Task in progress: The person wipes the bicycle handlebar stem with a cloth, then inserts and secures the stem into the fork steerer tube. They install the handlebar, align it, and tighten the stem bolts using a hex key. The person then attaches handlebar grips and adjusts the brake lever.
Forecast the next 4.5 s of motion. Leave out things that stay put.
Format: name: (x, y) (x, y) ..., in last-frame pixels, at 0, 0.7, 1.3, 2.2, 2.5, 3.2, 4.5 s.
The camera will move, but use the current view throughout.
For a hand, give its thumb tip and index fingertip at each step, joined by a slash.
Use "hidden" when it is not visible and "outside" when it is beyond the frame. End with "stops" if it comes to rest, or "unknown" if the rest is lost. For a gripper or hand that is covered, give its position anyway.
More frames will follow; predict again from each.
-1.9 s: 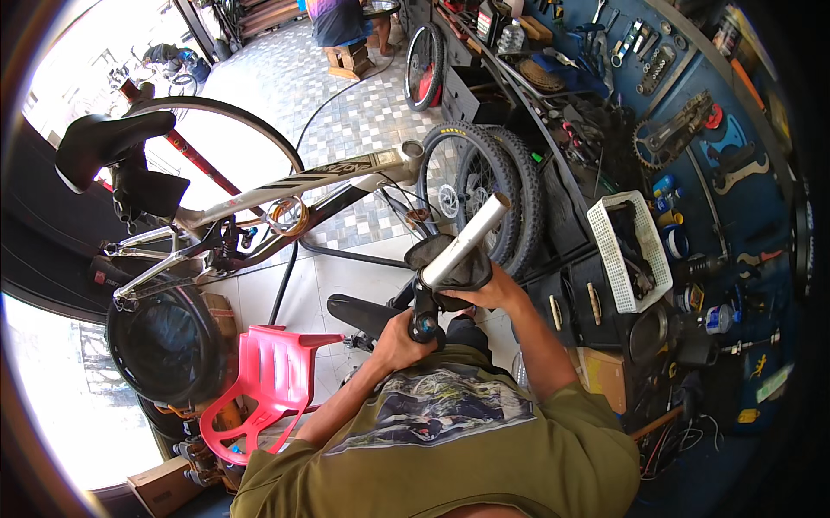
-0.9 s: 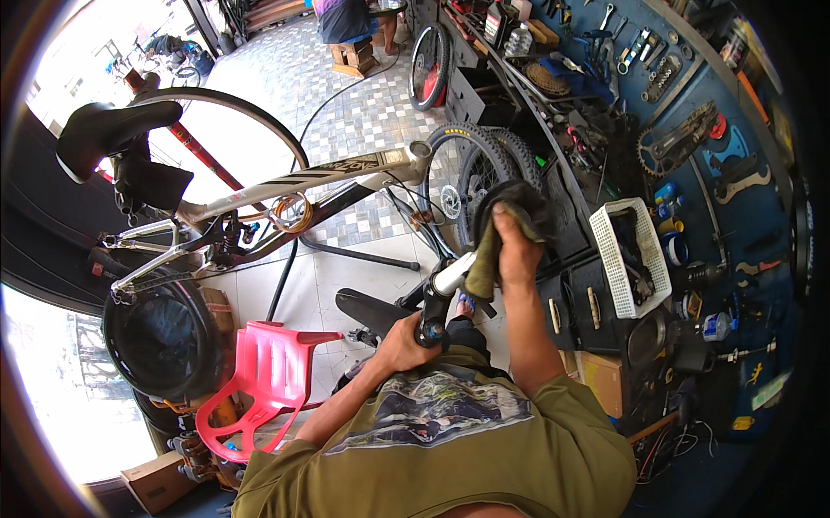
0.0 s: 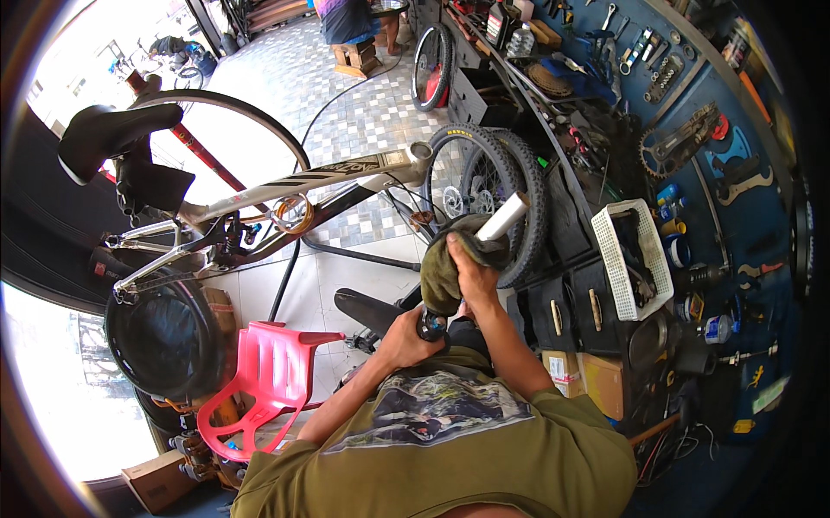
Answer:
olive green cloth: (454, 263) (513, 239) (459, 265) (506, 231) (480, 249) (486, 241) (455, 278)
right hand: (448, 239)/(452, 235) (525, 204)/(532, 194) (454, 249)/(463, 242) (522, 202)/(523, 190) (488, 225)/(489, 218) (497, 216)/(498, 210) (424, 288)/(434, 273)

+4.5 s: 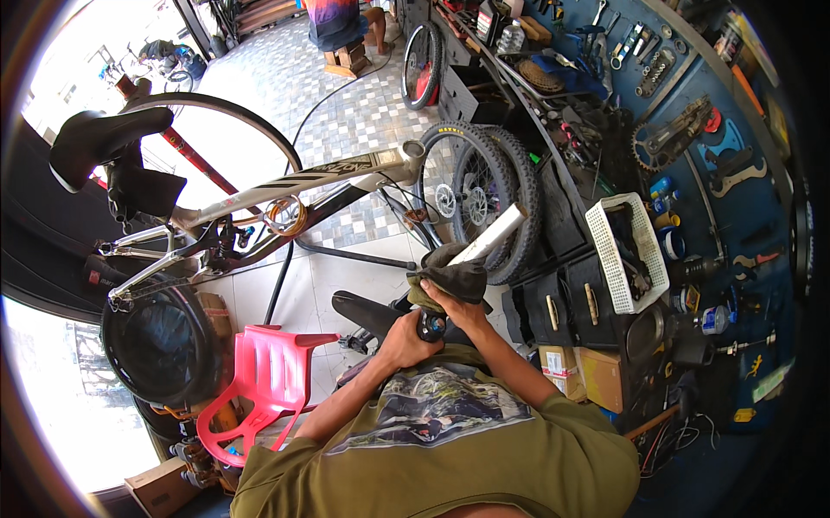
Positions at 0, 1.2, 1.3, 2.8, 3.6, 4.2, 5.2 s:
olive green cloth: (450, 276) (446, 265) (447, 265) (477, 235) stops
right hand: (419, 287)/(429, 271) (439, 254)/(441, 242) (440, 255)/(443, 241) (473, 223)/(473, 211) (478, 220)/(481, 202) (480, 219)/(482, 199) (472, 222)/(474, 205)

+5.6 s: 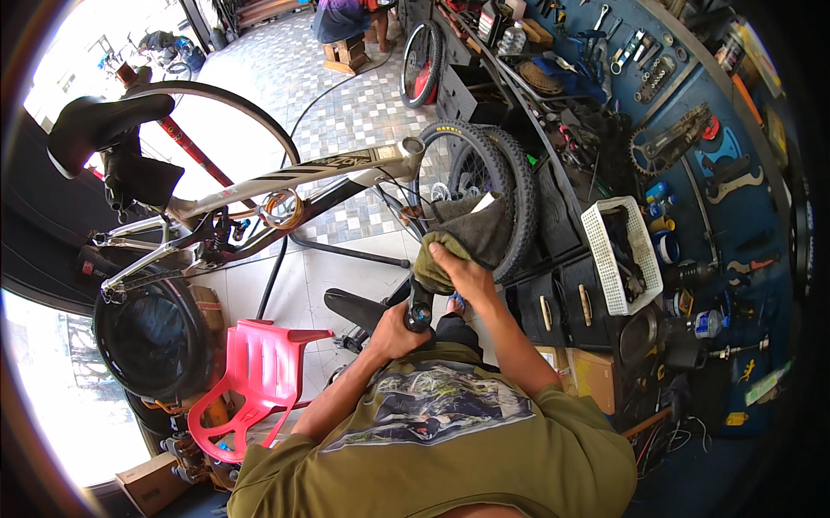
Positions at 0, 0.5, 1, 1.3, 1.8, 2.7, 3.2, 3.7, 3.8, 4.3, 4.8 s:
black suspension fork with silver steerer tube: (420, 298) (423, 300) (426, 294) (427, 294) (425, 293) (418, 287) (435, 271) (436, 276) (436, 276) (438, 282) (433, 287)
olive green cloth: (460, 238) (451, 252) (475, 229) (480, 226) (482, 217) (441, 245) (474, 203) (492, 197) (493, 197) (517, 188) (464, 266)
left hand: (429, 331)/(418, 318) (431, 330)/(420, 316) (433, 330)/(423, 316) (431, 332)/(422, 319) (431, 333)/(422, 316) (427, 319)/(416, 306) (440, 308)/(428, 295) (440, 315)/(429, 300) stops
right hand: (432, 246)/(434, 242) (430, 242)/(437, 239) (456, 219)/(461, 209) (463, 216)/(468, 202) (468, 207)/(466, 198) (412, 245)/(420, 238) (455, 194)/(459, 194) (476, 183)/(477, 185) (477, 182)/(477, 185) (523, 163)/(522, 167) (436, 266)/(444, 252)

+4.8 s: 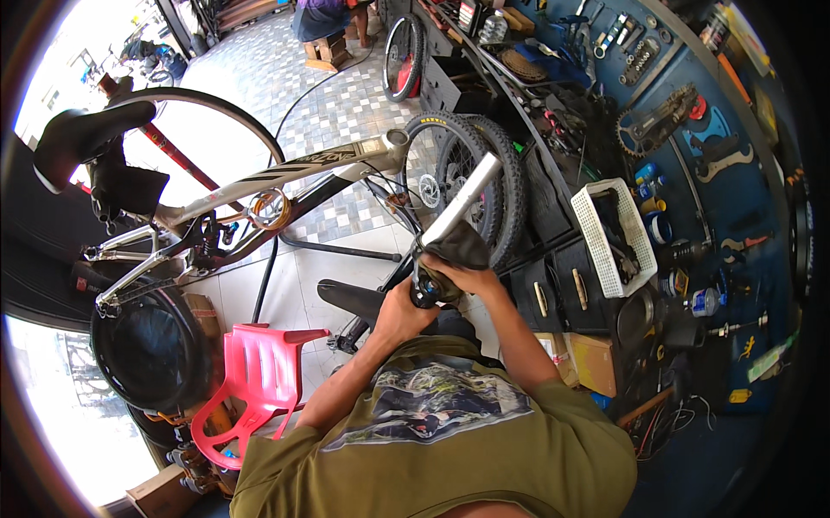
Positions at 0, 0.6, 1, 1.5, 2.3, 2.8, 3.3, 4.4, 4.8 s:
black suspension fork with silver steerer tube: (425, 278) (429, 288) (439, 280) (439, 276) (423, 270) (411, 297) (434, 286) (458, 250) (450, 269)
olive green cloth: (455, 255) (449, 250) (492, 217) (522, 191) (572, 155) stops
left hand: (436, 306)/(425, 292) (439, 315)/(428, 296) (444, 317)/(434, 298) (443, 313)/(432, 301) (440, 301)/(430, 292) (423, 327)/(414, 327) (448, 316)/(438, 318) (465, 284)/(455, 282) (464, 296)/(456, 299)
right hand: (427, 257)/(434, 243) (424, 231)/(429, 231) (479, 186)/(479, 191) (540, 167)/(524, 171) (555, 189)/(557, 177) (528, 303)/(532, 302) (589, 278)/(602, 243) (669, 367)/(672, 365) (675, 369)/(676, 372)

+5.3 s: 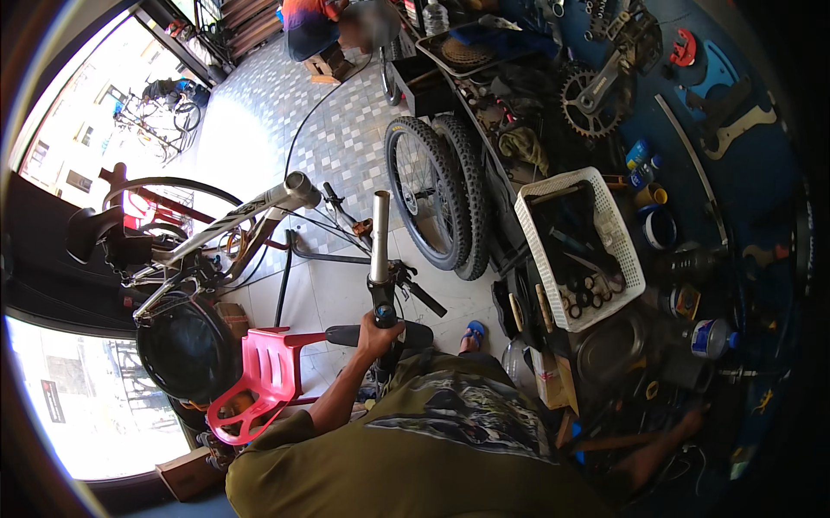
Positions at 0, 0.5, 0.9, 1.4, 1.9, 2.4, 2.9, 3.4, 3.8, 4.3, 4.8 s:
black suspension fork with silver steerer tube: (381, 298) (365, 290) (307, 288) (255, 294) (253, 311) (251, 309) (259, 306) (264, 300) stops
olive green cloth: (521, 146) (521, 146) (521, 146) (521, 146) (521, 146) (521, 146) (532, 140) (329, 175) (322, 193) (314, 189) (324, 170)
left hand: (402, 324)/(393, 325) (388, 316)/(380, 317) (334, 310)/(326, 311) (280, 312)/(269, 293) (269, 201)/(273, 194) (239, 195)/(239, 197) (249, 199)/(249, 209) (255, 194)/(256, 204) (259, 194)/(260, 208) stops
right hand: (709, 399)/(704, 412) (716, 401)/(725, 401) (363, 352)/(360, 308) (292, 321)/(294, 303) (289, 330)/(290, 312) (455, 155)/(463, 139) (534, 122)/(537, 121) (340, 186)/(335, 150) (337, 208)/(325, 191) (337, 195)/(318, 179) (333, 182)/(330, 168)

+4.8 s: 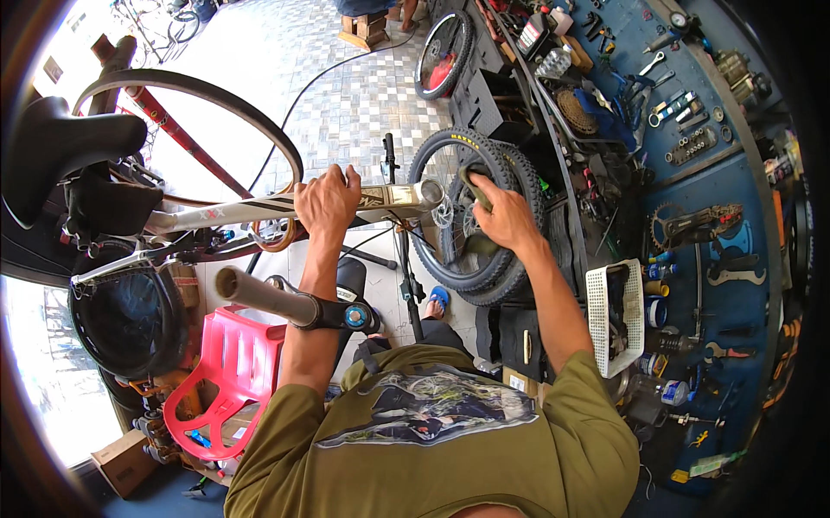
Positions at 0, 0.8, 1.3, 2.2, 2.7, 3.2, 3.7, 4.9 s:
olive green cloth: (475, 189) (445, 263) (454, 239) (467, 192) (468, 247) (437, 248) (471, 156) (454, 247)
right hand: (474, 205)/(467, 185) (429, 207)/(436, 191) (465, 185)/(466, 198) (464, 202)/(459, 169) (463, 214)/(449, 205) (436, 203)/(425, 197) (481, 174)/(458, 164) (466, 195)/(455, 200)

